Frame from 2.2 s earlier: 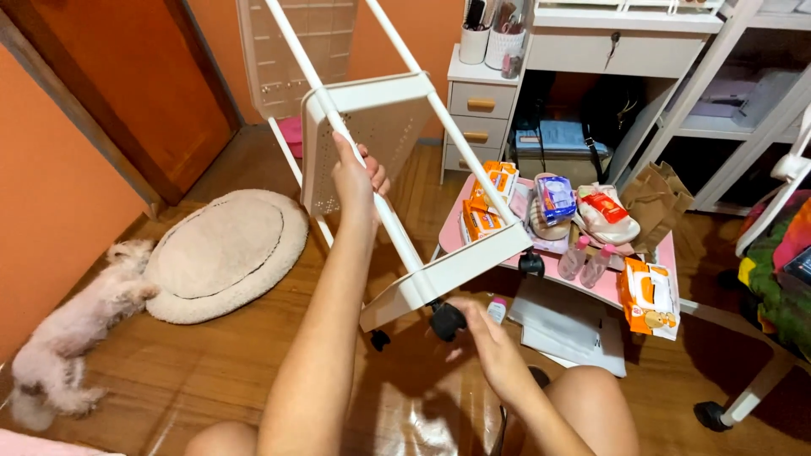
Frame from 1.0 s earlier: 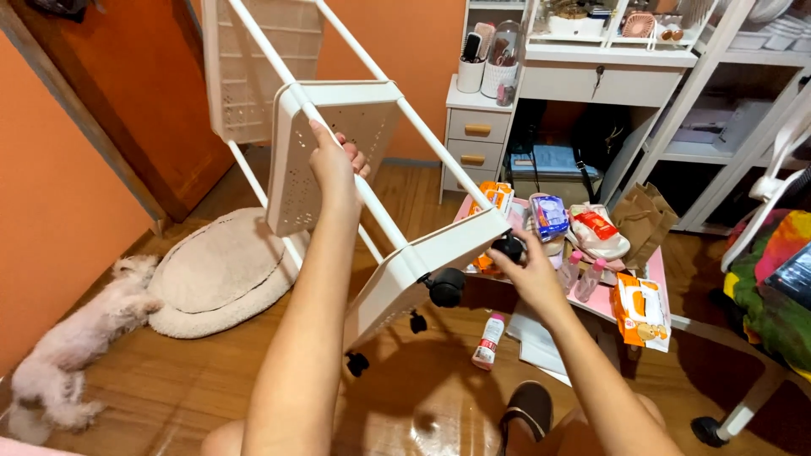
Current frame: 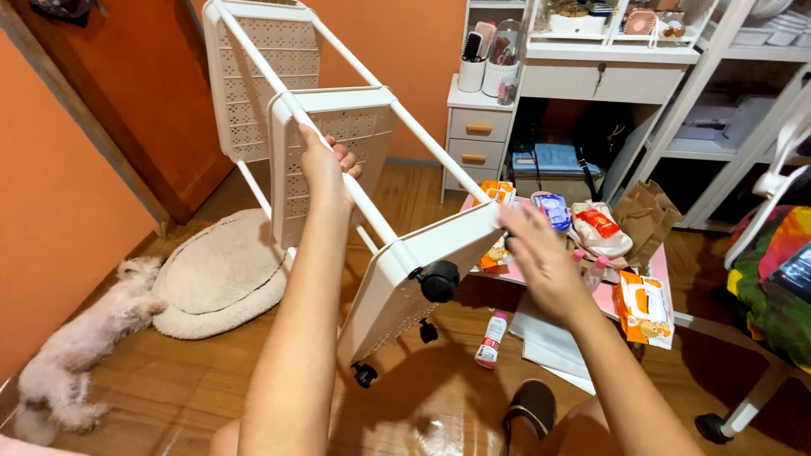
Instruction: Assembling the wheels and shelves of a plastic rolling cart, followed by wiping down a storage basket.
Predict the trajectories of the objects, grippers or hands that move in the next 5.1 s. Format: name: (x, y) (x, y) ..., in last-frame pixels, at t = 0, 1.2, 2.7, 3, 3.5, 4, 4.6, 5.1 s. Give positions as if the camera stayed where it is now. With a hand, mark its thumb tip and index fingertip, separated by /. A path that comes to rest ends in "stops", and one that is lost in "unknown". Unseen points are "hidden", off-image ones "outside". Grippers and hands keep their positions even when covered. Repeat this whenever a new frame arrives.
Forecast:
white three-tier plastic rolling cart: (336, 171) (338, 186) (366, 236) (355, 241) (357, 264) (340, 278) (301, 302) (330, 321)
left hand: (298, 124)/(330, 141) (401, 257)/(397, 244) (297, 120)/(315, 156) (304, 111)/(326, 147) (341, 128)/(353, 167) (362, 133)/(369, 177) (393, 127)/(391, 173) (398, 143)/(401, 185)
right hand: (521, 238)/(511, 207) (434, 173)/(440, 170) (475, 125)/(473, 131) (422, 123)/(416, 106) (407, 154)/(382, 118) (430, 138)/(405, 107) (436, 155)/(437, 127) (434, 167)/(435, 140)

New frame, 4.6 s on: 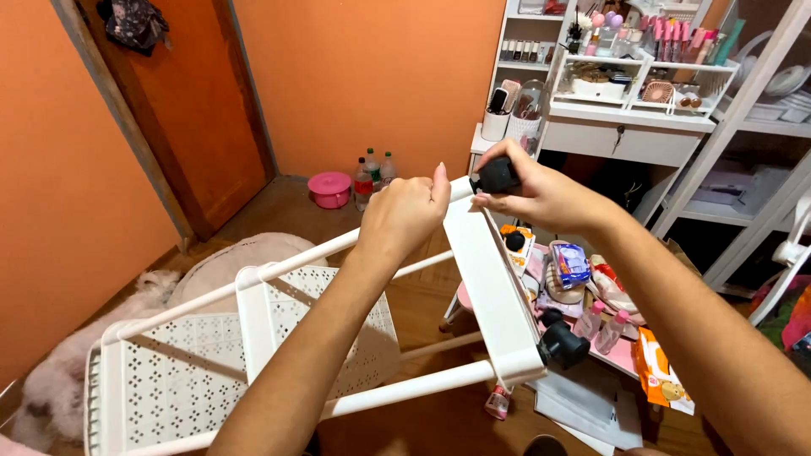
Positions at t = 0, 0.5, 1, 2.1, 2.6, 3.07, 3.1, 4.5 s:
white three-tier plastic rolling cart: (336, 329) (361, 351) (391, 350) (384, 349) (379, 348) (376, 347) (377, 348) (417, 382)
left hand: (441, 170)/(432, 211) (444, 184)/(439, 224) (442, 170)/(426, 218) (449, 170)/(440, 216) (447, 176)/(441, 218) (438, 178)/(431, 214) (437, 177)/(429, 215) (417, 226)/(419, 225)
right hand: (480, 199)/(481, 174) (478, 210)/(479, 185) (499, 175)/(482, 160) (484, 150)/(491, 185) (479, 162)/(476, 186) (487, 160)/(483, 193) (491, 159)/(485, 191) (492, 272)/(480, 280)

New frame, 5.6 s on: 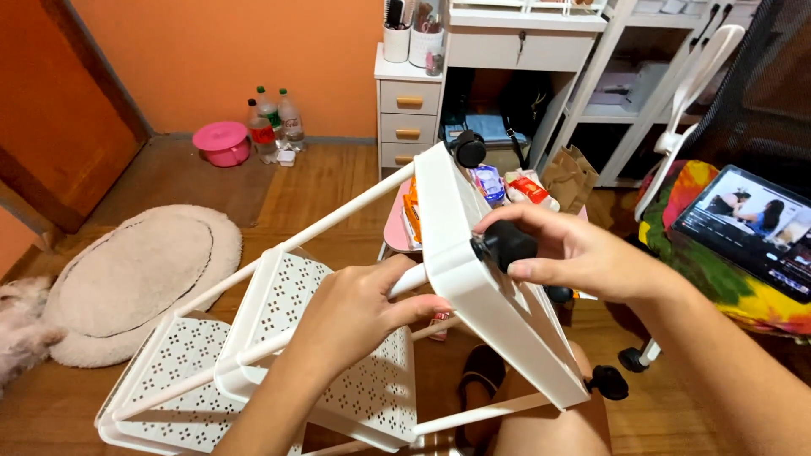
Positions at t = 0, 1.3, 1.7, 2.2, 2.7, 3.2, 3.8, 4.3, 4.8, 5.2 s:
left hand: (447, 309)/(425, 274) (457, 312)/(419, 300) (452, 312)/(424, 297) (450, 307)/(423, 294) (437, 287)/(411, 286) (435, 278)/(406, 281) (419, 269)/(413, 292) (426, 265)/(417, 302) (414, 266)/(401, 304) (397, 256)/(375, 312)
right hand: (512, 274)/(484, 235) (520, 274)/(486, 215) (500, 243)/(481, 234) (475, 242)/(477, 229) (485, 271)/(454, 230) (467, 253)/(462, 236) (470, 262)/(462, 236) (468, 277)/(472, 249) (456, 283)/(458, 252) (456, 267)/(449, 251)

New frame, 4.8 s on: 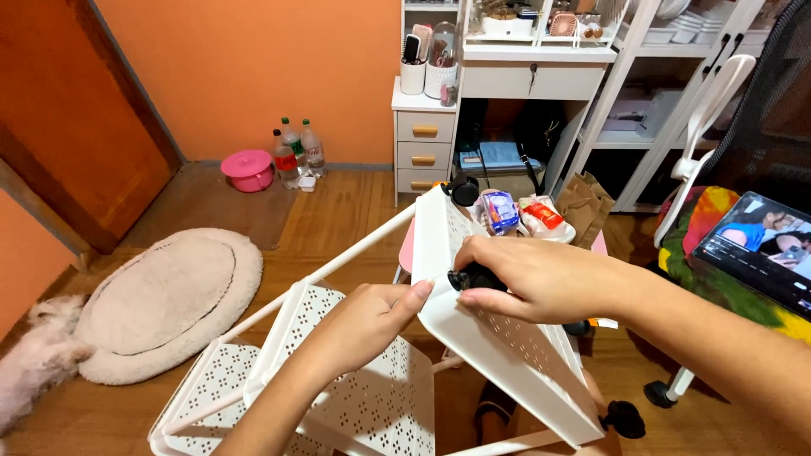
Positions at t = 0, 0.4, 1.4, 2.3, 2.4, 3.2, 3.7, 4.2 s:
left hand: (426, 285)/(414, 322) (411, 276)/(389, 330) (417, 279)/(389, 332) (408, 269)/(380, 328) (401, 265)/(382, 329) (388, 256)/(379, 318) stops
right hand: (467, 302)/(469, 272) (467, 287)/(461, 272) (454, 286)/(452, 250) (452, 274)/(447, 252) (461, 235)/(441, 231) (432, 215)/(426, 223) (441, 259)/(418, 241) (436, 250)/(455, 248)

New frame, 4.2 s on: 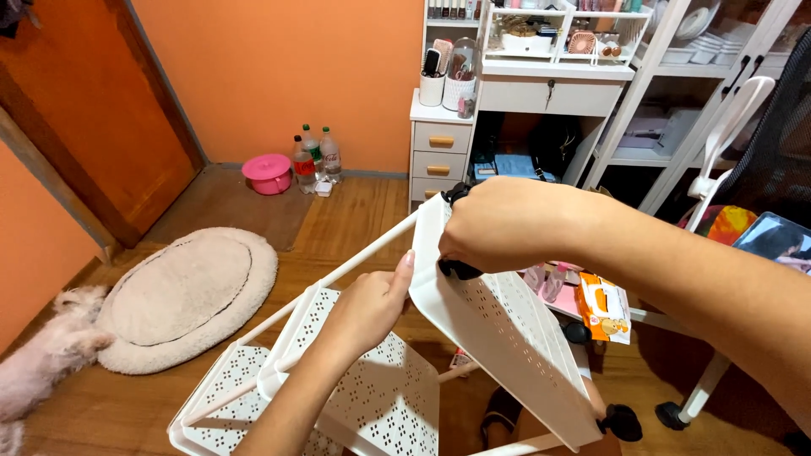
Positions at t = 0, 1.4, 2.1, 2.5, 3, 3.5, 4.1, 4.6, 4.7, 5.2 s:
white three-tier plastic rolling cart: (378, 374) (381, 370) (398, 370) (387, 364) (364, 334) (323, 290) (324, 290) (337, 290) (338, 293) (341, 296)
left hand: (409, 255)/(393, 316) (400, 247)/(394, 303) (387, 238)/(389, 292) (370, 235)/(376, 285) (287, 198)/(301, 243) (234, 193)/(261, 231) (208, 218)/(242, 244) (208, 213)/(241, 246) (205, 212)/(238, 246) (193, 208)/(226, 240)
right hand: (455, 255)/(473, 254) (524, 218)/(519, 226) (461, 255)/(461, 258) (531, 225)/(522, 225) (560, 230)/(558, 240) (439, 356)/(444, 360) (437, 372)/(438, 378) (448, 363)/(448, 364) (450, 359)/(453, 362) (451, 303)/(455, 280)

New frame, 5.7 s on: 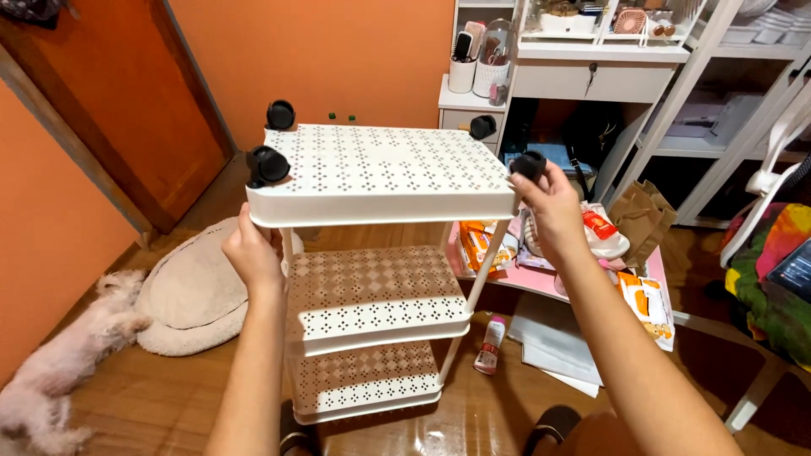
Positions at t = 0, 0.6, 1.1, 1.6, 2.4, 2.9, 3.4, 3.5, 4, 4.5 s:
white three-tier plastic rolling cart: (378, 289) (376, 294) (373, 284) (368, 280) (370, 184) (344, 146) (366, 209) (367, 235) (369, 277) (371, 272)
left hand: (242, 204)/(268, 230) (252, 211)/(276, 235) (257, 211)/(279, 234) (202, 195)/(224, 196) (258, 256)/(282, 278) (230, 184)/(256, 204) (242, 171)/(268, 175) (241, 175)/(272, 180) (228, 170)/(264, 183) (257, 174)/(283, 191)
right hand: (516, 179)/(525, 156) (555, 155)/(563, 132) (472, 250)/(472, 229) (449, 243)/(452, 252) (477, 133)/(474, 144) (459, 236)/(453, 243) (480, 133)/(463, 143) (474, 138)/(456, 147) (447, 176)/(441, 179) (449, 176)/(449, 193)

